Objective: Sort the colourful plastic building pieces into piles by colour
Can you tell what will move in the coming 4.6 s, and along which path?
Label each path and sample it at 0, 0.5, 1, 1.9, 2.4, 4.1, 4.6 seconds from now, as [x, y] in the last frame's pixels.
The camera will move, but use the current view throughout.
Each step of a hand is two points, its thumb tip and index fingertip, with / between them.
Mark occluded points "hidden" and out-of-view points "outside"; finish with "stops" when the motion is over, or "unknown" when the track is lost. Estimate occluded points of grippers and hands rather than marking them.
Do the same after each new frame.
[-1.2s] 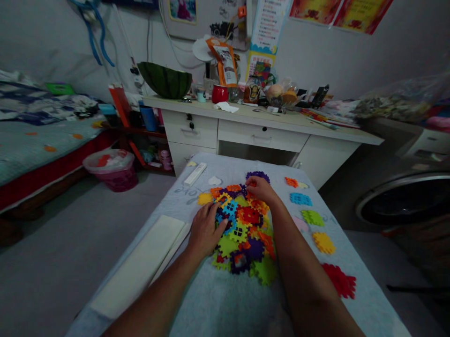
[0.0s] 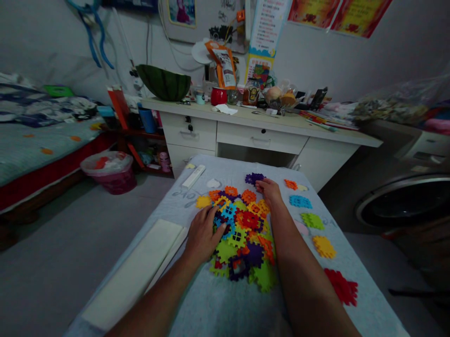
orange gear piece: [248, 197] [248, 197] [250, 197] [244, 216] [242, 213] [245, 221] [245, 221]
right hand: [257, 181]/[261, 180] [256, 188]/[254, 186] [251, 197]/[250, 195] [247, 208]/[248, 210] [246, 220]/[241, 211] [296, 188]/[300, 184] [279, 179]/[276, 176]

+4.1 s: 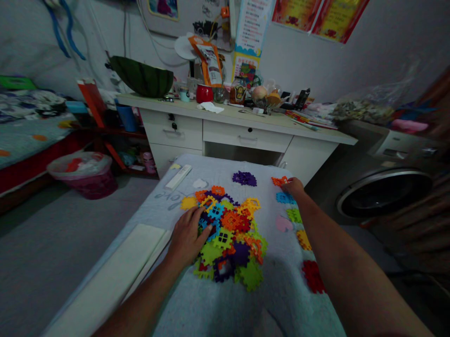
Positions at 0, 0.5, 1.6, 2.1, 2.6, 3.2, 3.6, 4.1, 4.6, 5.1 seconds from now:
orange square piece: [218, 191] [218, 191] [262, 172] hidden hidden [279, 181] stops
yellow open frame piece: [252, 204] [252, 204] [252, 204] [252, 204] [252, 204] [252, 205] [302, 202] [315, 241] [314, 242] [316, 245]
right hand: [282, 186]/[286, 182] [265, 177]/[263, 174] [264, 173]/[267, 170] unknown

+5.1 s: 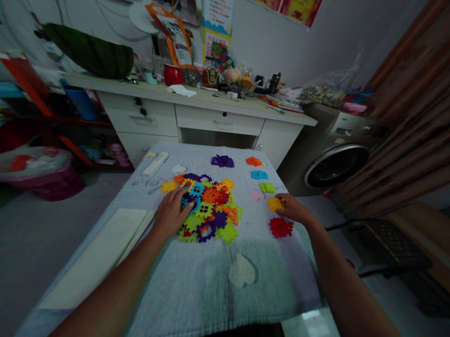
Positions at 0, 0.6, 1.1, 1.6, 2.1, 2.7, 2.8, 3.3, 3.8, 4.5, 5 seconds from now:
yellow toothed piece: [227, 184] [227, 184] [228, 184] [246, 184] [270, 204] stops
yellow open frame piece: hidden hidden hidden hidden [225, 188] [225, 188] [225, 188] [234, 186] [279, 202] stops
right hand: [279, 210]/[275, 198] [272, 201]/[270, 189] [234, 185]/[233, 184] [252, 186]/[254, 184] [280, 208]/[270, 204] [248, 204]/[244, 192] [238, 199]/[234, 187] [240, 188]/[240, 184] [288, 203]/[284, 202] [235, 202]/[233, 194] [222, 207]/[225, 193]

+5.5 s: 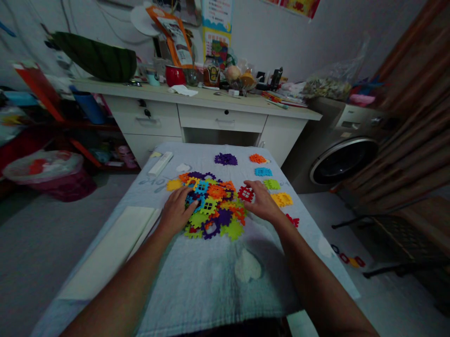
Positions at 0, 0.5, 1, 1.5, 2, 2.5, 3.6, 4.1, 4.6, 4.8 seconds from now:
orange gear piece: [216, 191] [216, 191] [216, 191] [215, 191] [229, 181] [220, 188] [240, 179] [249, 167] [257, 157] [257, 157]
red square window piece: [246, 194] [295, 218] [290, 222] stops
right hand: [246, 203]/[243, 184] [303, 227]/[290, 209] [290, 217]/[280, 201] [216, 198]/[217, 187] [231, 184]/[233, 186] [224, 189]/[226, 190] [243, 184]/[243, 178] unknown

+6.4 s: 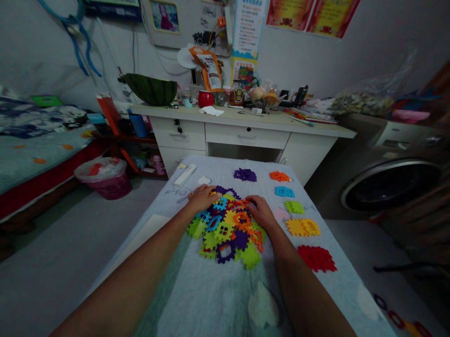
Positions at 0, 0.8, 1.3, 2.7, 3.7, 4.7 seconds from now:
small orange toothed piece: [245, 203] [246, 201] [250, 200] [270, 175] stops
purple gear piece: [220, 190] [220, 190] [220, 190] [220, 190] [217, 189] [230, 178]
solid yellow toothed piece: [210, 194] [201, 202] [203, 205] hidden hidden hidden
left hand: [219, 194]/[216, 188] [208, 202]/[208, 199] [209, 203]/[210, 202] [206, 203]/[208, 201] [211, 207]/[212, 198] [210, 204]/[211, 200]
right hand: [248, 205]/[245, 201] [249, 204]/[249, 197] [257, 204]/[259, 197] [272, 177]/[270, 177] [224, 198]/[220, 196] [231, 184]/[233, 176]

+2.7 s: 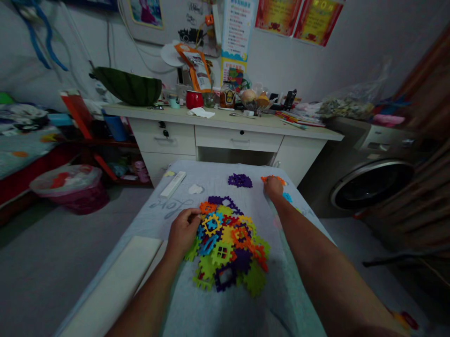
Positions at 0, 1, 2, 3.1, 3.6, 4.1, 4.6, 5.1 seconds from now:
purple gear piece: [215, 200] [212, 201] [225, 185] [227, 180] stops
purple open frame piece: [227, 202] [227, 202] [227, 202] [227, 201] [246, 189] [247, 183] stops
right hand: [268, 182]/[266, 182] [219, 209]/[214, 207] [225, 192]/[227, 183] [231, 204]/[229, 198] [245, 185]/[253, 188] [249, 189]/[248, 183] [249, 198]/[247, 198] [245, 209]/[243, 209]

